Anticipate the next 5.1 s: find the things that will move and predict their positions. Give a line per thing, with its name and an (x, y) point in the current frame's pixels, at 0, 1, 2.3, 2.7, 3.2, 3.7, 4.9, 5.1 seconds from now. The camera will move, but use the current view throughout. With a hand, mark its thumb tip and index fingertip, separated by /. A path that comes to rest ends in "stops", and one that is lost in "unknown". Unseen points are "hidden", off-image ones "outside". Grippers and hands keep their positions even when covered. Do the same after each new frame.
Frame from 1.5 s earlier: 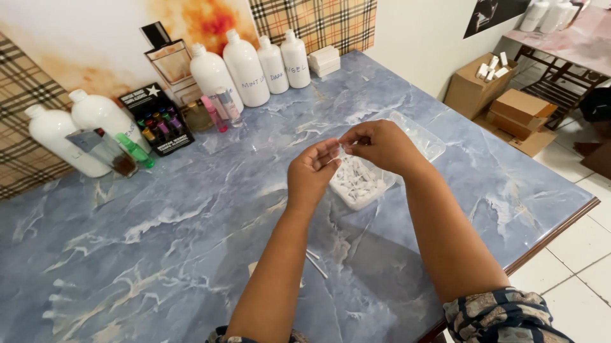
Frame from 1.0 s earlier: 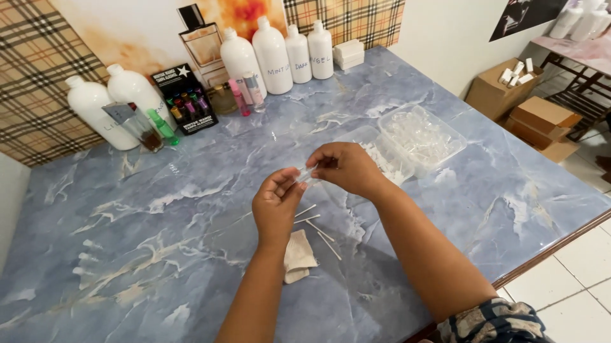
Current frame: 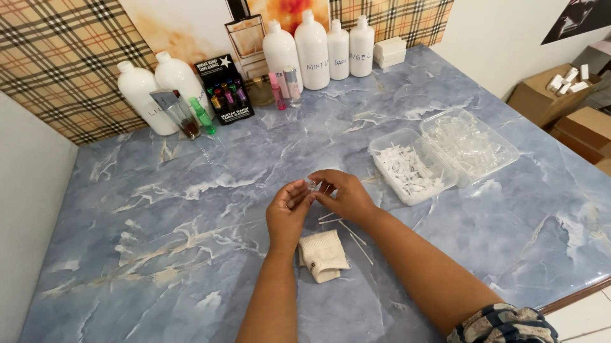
small clear glass vial: (310, 188) (309, 190) (310, 189) (308, 183) (308, 183) (308, 187) (298, 189) (299, 190)
right hand: (312, 195)/(311, 178) (319, 193)/(317, 186) (321, 184)/(319, 178) (316, 187)/(316, 176) (314, 189)/(314, 177) (314, 193)/(314, 181) (315, 218)/(312, 211) (317, 236)/(315, 228)

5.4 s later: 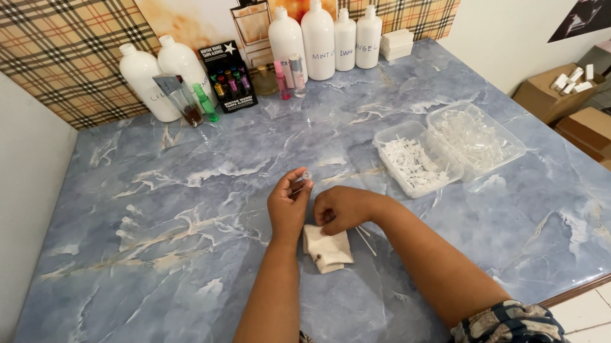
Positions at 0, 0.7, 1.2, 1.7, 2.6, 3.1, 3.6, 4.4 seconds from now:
folded cream cloth: (327, 248) (314, 172) (316, 178) (318, 180) (319, 178) (314, 172) (316, 193) (318, 188)
right hand: (322, 234)/(320, 224) (317, 174)/(322, 171) (313, 175)/(317, 158) (316, 174)/(317, 165) (319, 172)/(327, 165) (309, 186)/(314, 181) (317, 178)/(319, 164) (313, 172)/(313, 163)

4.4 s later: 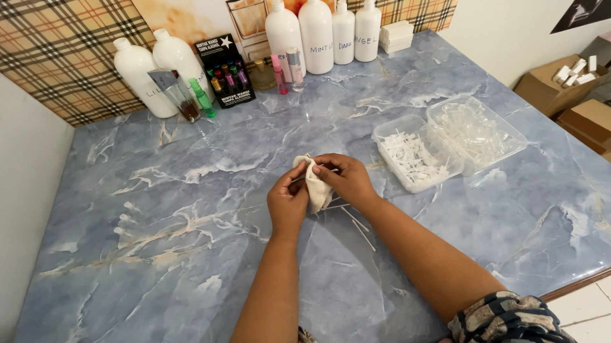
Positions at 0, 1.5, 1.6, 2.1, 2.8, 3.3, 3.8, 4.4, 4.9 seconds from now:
left hand: (310, 180)/(302, 161) (305, 175)/(298, 161) (306, 176)/(299, 166) (304, 173)/(303, 157) (306, 176)/(306, 181) (311, 176)/(309, 166) (298, 171)/(297, 169) (309, 177)/(309, 168) (302, 174)/(299, 166)
right hand: (312, 169)/(311, 159) (310, 167)/(304, 155) (310, 167)/(305, 156) (313, 171)/(309, 155) (308, 185)/(305, 170) (316, 173)/(312, 161) (313, 178)/(311, 165) (316, 176)/(314, 167) (317, 169)/(318, 155)

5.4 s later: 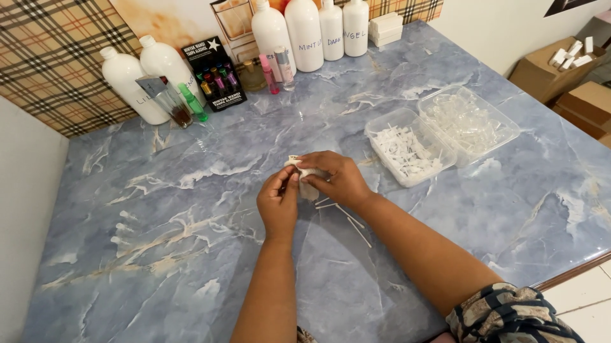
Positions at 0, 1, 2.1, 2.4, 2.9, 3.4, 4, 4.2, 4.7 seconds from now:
small clear glass vial: (297, 168) (294, 169) hidden hidden (294, 169) (297, 172) (296, 171) (283, 168) (290, 175)
folded cream cloth: (305, 181) (305, 185) (310, 179) (311, 179) (307, 182) (313, 179) (315, 185) (311, 191) (318, 231)
left hand: (295, 174)/(293, 167) (292, 172)/(287, 164) (296, 176)/(289, 160) (304, 177)/(293, 162) (301, 178)/(291, 162) (306, 176)/(296, 165) (303, 175)/(291, 167) (288, 172)/(278, 163) (298, 179)/(289, 167)
right hand: (300, 177)/(297, 162) (303, 177)/(303, 161) (304, 168)/(306, 152) (304, 169)/(306, 154) (299, 167)/(296, 155) (304, 160)/(302, 152) (301, 168)/(302, 161) (301, 177)/(301, 170) (301, 232)/(299, 220)

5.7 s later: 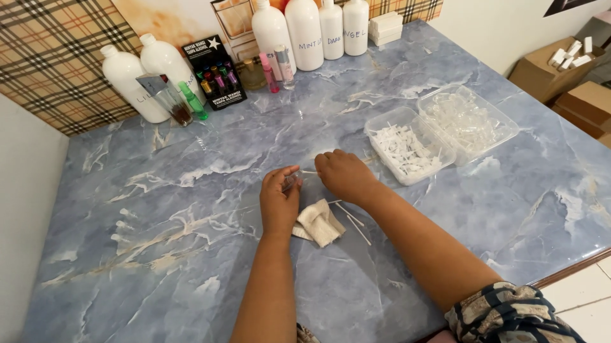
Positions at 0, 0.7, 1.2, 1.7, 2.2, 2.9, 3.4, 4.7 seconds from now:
right hand: (322, 173)/(328, 172) (321, 171)/(323, 167) (313, 174)/(314, 171) (312, 167)/(313, 168) (313, 168)/(313, 168) (314, 177)/(314, 175) stops

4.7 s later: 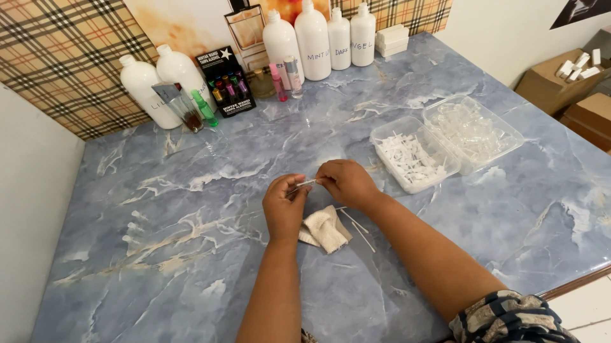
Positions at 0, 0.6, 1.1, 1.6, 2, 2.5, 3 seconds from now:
white cotton swab: (311, 181) (312, 181) (313, 182) (313, 182) (312, 181) (319, 178) (328, 174)
right hand: (318, 178)/(319, 180) (320, 179)/(318, 180) (320, 180)/(322, 182) (319, 179)/(321, 181) (318, 180)/(317, 180) (322, 177)/(322, 178) (330, 169)/(329, 172)

